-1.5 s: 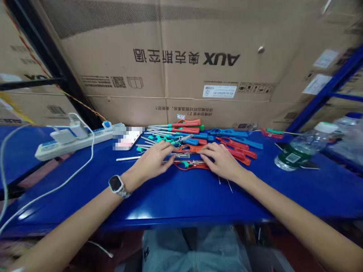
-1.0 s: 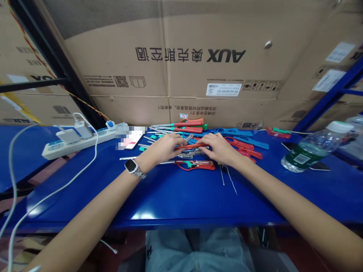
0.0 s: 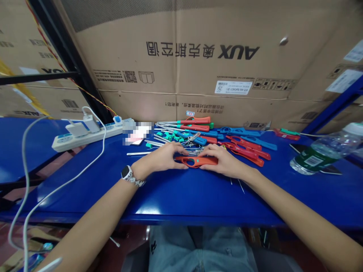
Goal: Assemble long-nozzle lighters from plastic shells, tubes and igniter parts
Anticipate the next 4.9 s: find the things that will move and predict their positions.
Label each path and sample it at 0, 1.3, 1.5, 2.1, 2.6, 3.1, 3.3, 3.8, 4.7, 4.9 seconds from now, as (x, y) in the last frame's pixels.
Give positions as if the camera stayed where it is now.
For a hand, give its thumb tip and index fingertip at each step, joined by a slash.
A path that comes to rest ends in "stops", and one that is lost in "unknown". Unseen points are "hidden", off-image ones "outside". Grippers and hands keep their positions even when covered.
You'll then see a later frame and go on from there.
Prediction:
left hand: (188, 169)/(189, 158) (198, 167)/(195, 159) (197, 167)/(194, 158) (197, 167)/(195, 158) (197, 168)/(193, 159) (197, 169)/(191, 159) (196, 167)/(191, 160) (195, 166)/(192, 158) (196, 159)/(191, 159) (195, 159)/(193, 156)

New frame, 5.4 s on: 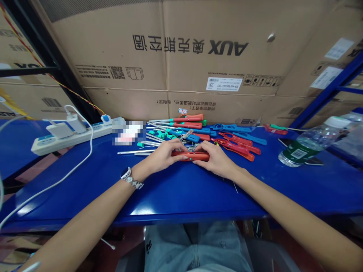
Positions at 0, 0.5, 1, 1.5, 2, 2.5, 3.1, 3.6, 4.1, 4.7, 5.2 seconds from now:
red plastic lighter shell half: (192, 156) (193, 156) (193, 148) (192, 142) (178, 151) (172, 154) (183, 149) (183, 151) (182, 151) (182, 152) (170, 145)
red lighter body with long metal nozzle: (185, 159) (185, 157) (184, 146) (183, 137) (174, 140) (176, 140) (191, 144) (189, 147) (187, 148) (187, 149) (173, 143)
left hand: (189, 156)/(189, 155) (189, 156)/(189, 156) (184, 141)/(180, 139) (179, 129)/(180, 135) (171, 125)/(175, 133) (189, 126)/(185, 134) (191, 150)/(189, 154) (191, 152)/(186, 159) (192, 151)/(186, 159) (191, 153)/(188, 160) (179, 144)/(173, 152)
right hand: (195, 161)/(195, 155) (193, 159)/(195, 162) (196, 152)/(199, 155) (194, 147)/(199, 152) (172, 153)/(178, 158) (178, 153)/(185, 155) (191, 139)/(194, 145) (191, 141)/(194, 148) (191, 141)/(195, 148) (188, 143)/(195, 148) (201, 148)/(197, 146)

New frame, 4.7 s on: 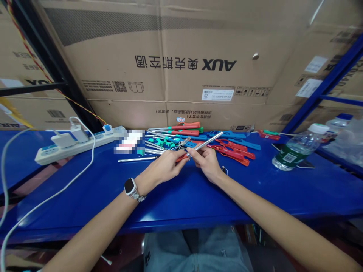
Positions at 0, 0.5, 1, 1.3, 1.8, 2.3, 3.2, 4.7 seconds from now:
red plastic lighter shell half: (180, 159) (168, 153) (170, 165) (178, 169) (150, 162) (149, 158) (148, 151) (170, 159)
red lighter body with long metal nozzle: (185, 156) (171, 151) (174, 153) (178, 154) (152, 149) (143, 140) (152, 149) (172, 157)
small green nozzle collar: hidden hidden hidden hidden hidden hidden (180, 137) (176, 156)
left hand: (188, 160)/(186, 167) (177, 152)/(172, 159) (183, 139)/(185, 148) (184, 139)/(187, 148) (163, 131)/(158, 140) (151, 138)/(146, 148) (161, 146)/(154, 155) (175, 159)/(175, 151)
right hand: (186, 150)/(192, 155) (198, 155)/(194, 153) (176, 163)/(177, 162) (173, 160)/(175, 167) (186, 152)/(189, 159) (169, 143)/(168, 145) (177, 138)/(182, 137) (172, 151)/(178, 156)

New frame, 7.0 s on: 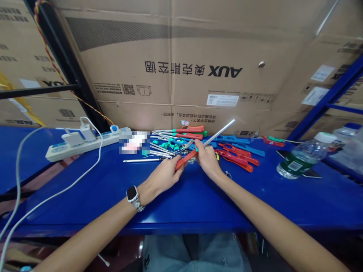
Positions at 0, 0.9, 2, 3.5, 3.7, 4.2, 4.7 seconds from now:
red plastic lighter shell half: (186, 159) (184, 161) (190, 157) (182, 172) stops
red lighter body with long metal nozzle: (192, 155) (189, 156) (183, 153) (171, 173) stops
small green nozzle collar: (197, 150) (194, 149) (176, 147) (158, 174) stops
black and yellow screwdriver: (218, 158) (218, 158) (218, 158) (190, 134) (186, 134) (192, 141) (201, 136)
left hand: (184, 166)/(182, 169) (191, 167)/(187, 173) (169, 164)/(165, 176) (186, 153)/(186, 154) (182, 152)/(181, 154) (175, 148)/(175, 151) (179, 153)/(179, 151)
right hand: (194, 139)/(202, 158) (187, 139)/(189, 155) (184, 162)/(182, 157) (183, 133)/(189, 125) (177, 134)/(182, 130) (185, 139)/(188, 142) (192, 134)/(194, 139)

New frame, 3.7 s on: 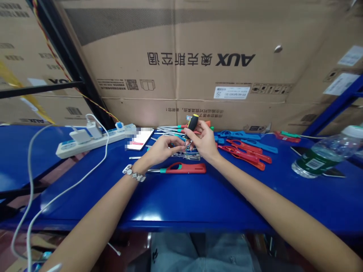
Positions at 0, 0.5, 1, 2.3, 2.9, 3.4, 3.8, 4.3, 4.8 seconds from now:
black and yellow screwdriver: (191, 128) (198, 135) (208, 131) (215, 132) (217, 132) (227, 135) (223, 137) (214, 138) (214, 136)
left hand: (187, 148)/(186, 150) (180, 144)/(180, 147) (184, 149)/(184, 147) (191, 155)/(189, 159) (192, 154)/(191, 157) (205, 172)/(201, 163) (203, 171)/(198, 166) (202, 160)/(201, 154) (220, 131)/(214, 128)
right hand: (181, 129)/(186, 125) (190, 134)/(193, 137) (198, 128)/(200, 133) (202, 131)/(204, 135) (201, 132)/(206, 135) (210, 136)/(214, 137) (205, 139)/(211, 141) (199, 145)/(204, 143) (197, 146)/(199, 141)

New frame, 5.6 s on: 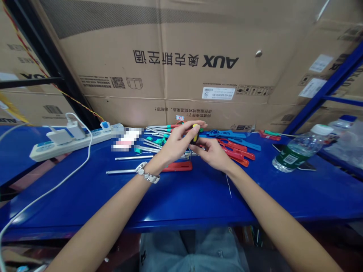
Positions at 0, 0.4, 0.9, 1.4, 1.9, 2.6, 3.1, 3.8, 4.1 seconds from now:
left hand: (204, 127)/(205, 127) (203, 128)/(204, 129) (203, 126)/(202, 129) (202, 127)/(200, 129) (205, 127)/(204, 129) (190, 168)/(186, 164) stops
right hand: (186, 146)/(192, 150) (187, 144)/(188, 144) (185, 144)/(188, 144) (184, 145)/(187, 144) (184, 146)/(188, 144) (182, 142)/(189, 139) (182, 144)/(192, 142) (188, 144)/(187, 143) (183, 145)/(195, 144)

